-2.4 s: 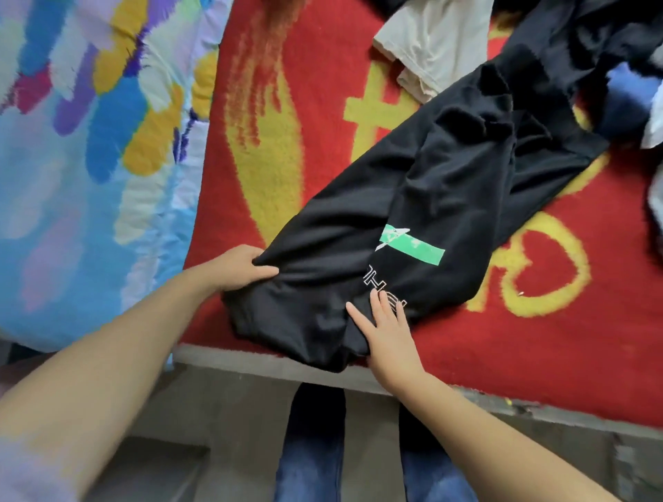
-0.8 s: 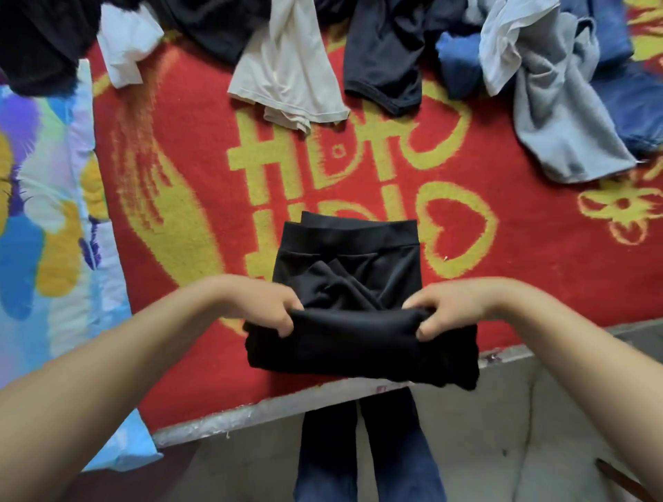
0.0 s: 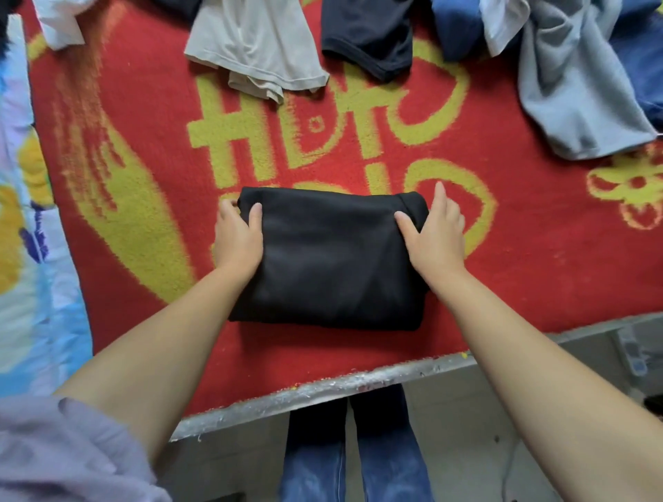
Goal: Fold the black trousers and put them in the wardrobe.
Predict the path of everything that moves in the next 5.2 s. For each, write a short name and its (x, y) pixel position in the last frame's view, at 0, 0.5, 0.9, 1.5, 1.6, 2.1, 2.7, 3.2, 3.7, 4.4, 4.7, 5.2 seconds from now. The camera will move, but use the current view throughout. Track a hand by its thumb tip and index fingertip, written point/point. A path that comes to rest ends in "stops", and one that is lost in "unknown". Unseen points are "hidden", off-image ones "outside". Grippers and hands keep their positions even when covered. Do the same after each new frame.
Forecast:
black trousers: (331, 259) (333, 250) (324, 228) outside outside outside outside outside outside outside outside outside
left hand: (255, 207)/(238, 205) (282, 297)/(314, 256) (254, 271)/(297, 207) outside outside outside outside outside outside outside outside outside
right hand: (400, 212)/(436, 187) (359, 310)/(350, 252) (382, 250)/(340, 203) outside outside outside outside outside outside outside outside outside

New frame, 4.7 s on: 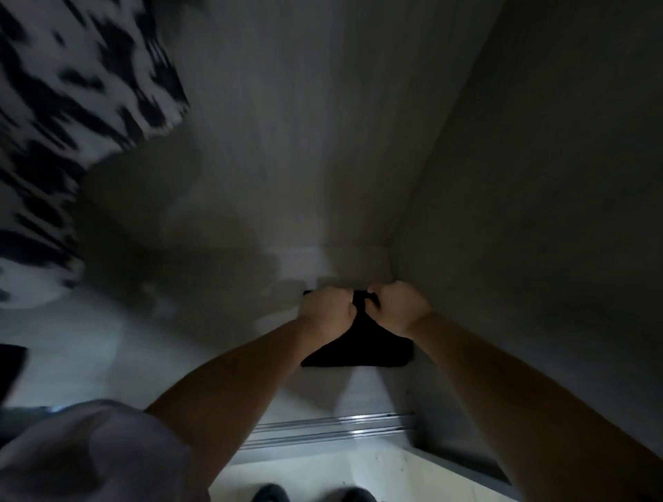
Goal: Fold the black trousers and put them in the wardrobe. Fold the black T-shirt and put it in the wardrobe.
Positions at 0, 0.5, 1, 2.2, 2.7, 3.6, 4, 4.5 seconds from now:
left hand: (348, 300)/(345, 303) (346, 135)/(326, 153) unknown
right hand: (367, 296)/(371, 292) (497, 151)/(500, 171) unknown

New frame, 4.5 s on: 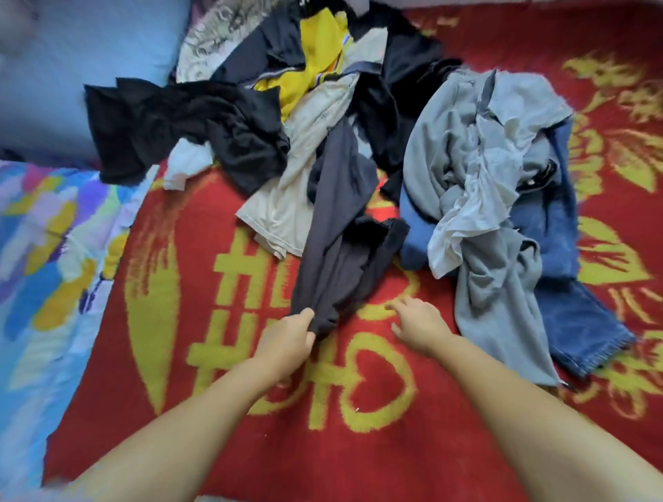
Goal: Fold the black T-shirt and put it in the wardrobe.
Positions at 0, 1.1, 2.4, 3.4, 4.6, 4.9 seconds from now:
black T-shirt: (340, 233) (363, 195) (360, 169) (331, 202) outside (304, 161)

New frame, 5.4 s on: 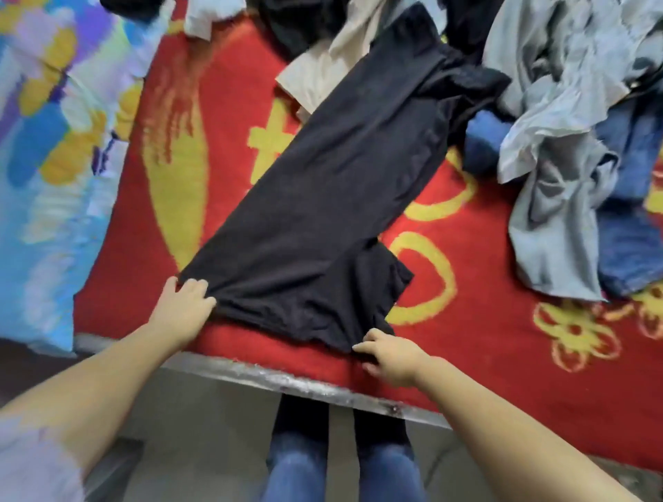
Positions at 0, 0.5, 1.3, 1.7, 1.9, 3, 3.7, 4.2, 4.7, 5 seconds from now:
black T-shirt: (337, 197) (340, 204) (334, 199) (337, 178) (330, 180) (374, 160) (370, 176) (358, 236) (361, 233) (359, 231)
left hand: (200, 309)/(211, 303) (360, 362)/(348, 309) (343, 337)/(345, 310) (287, 310)/(292, 304) (233, 298)/(233, 289) (289, 181)/(289, 169) (292, 251)/(308, 256) (309, 227)/(308, 231) (304, 204)/(305, 216) (283, 192)/(290, 206)
right hand: (367, 362)/(354, 345) (371, 275)/(379, 258) (384, 277)/(389, 279) (351, 240)/(339, 228) (331, 296)/(303, 272) (389, 240)/(402, 243) (381, 278)/(345, 274) (397, 256)/(416, 248) (424, 232)/(419, 248) (443, 237)/(442, 250)

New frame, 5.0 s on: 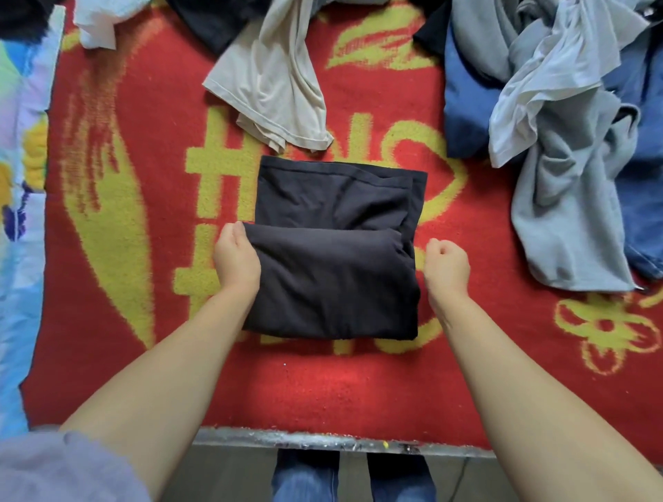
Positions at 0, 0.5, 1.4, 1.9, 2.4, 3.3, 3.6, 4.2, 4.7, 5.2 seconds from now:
black T-shirt: (334, 252) (332, 251) (337, 245) (330, 242) (335, 232) (333, 240) (333, 237) (361, 69) hidden hidden
left hand: (234, 223)/(246, 238) (260, 225)/(269, 240) (277, 311)/(318, 276) (267, 195)/(270, 197) (251, 198)/(253, 209) (312, 297)/(309, 244) (309, 285)/(327, 243) (254, 117)/(300, 1) unknown
right hand: (434, 243)/(435, 261) (362, 244)/(381, 258) (375, 314)/(346, 277) (396, 184)/(401, 192) (418, 210)/(416, 219) (370, 278)/(369, 218) (354, 272)/(336, 226) (458, 102)/outside unknown

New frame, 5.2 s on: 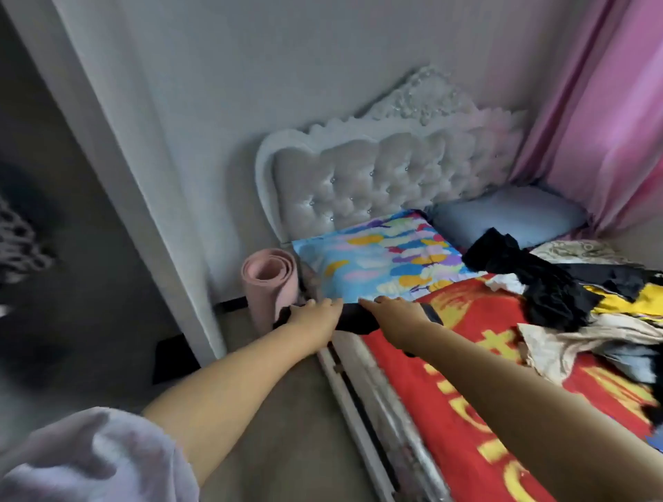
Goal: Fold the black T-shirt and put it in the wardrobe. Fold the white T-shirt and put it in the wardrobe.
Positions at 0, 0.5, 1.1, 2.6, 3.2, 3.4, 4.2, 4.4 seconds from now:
black T-shirt: (355, 318) (67, 388) (46, 359) (40, 339) (40, 339) (40, 339) hidden hidden
left hand: (318, 322)/(336, 297) outside/(27, 372) (0, 369)/(19, 357) (98, 365)/(107, 356) (65, 303)/(82, 300) (64, 304)/(77, 305) (297, 422)/(300, 425) (385, 478)/(383, 481)
right hand: (388, 321)/(362, 301) (88, 372)/(48, 360) (61, 349)/(48, 341) (121, 363)/(127, 360) (99, 310)/(111, 313) (95, 314)/(109, 318) outside outside

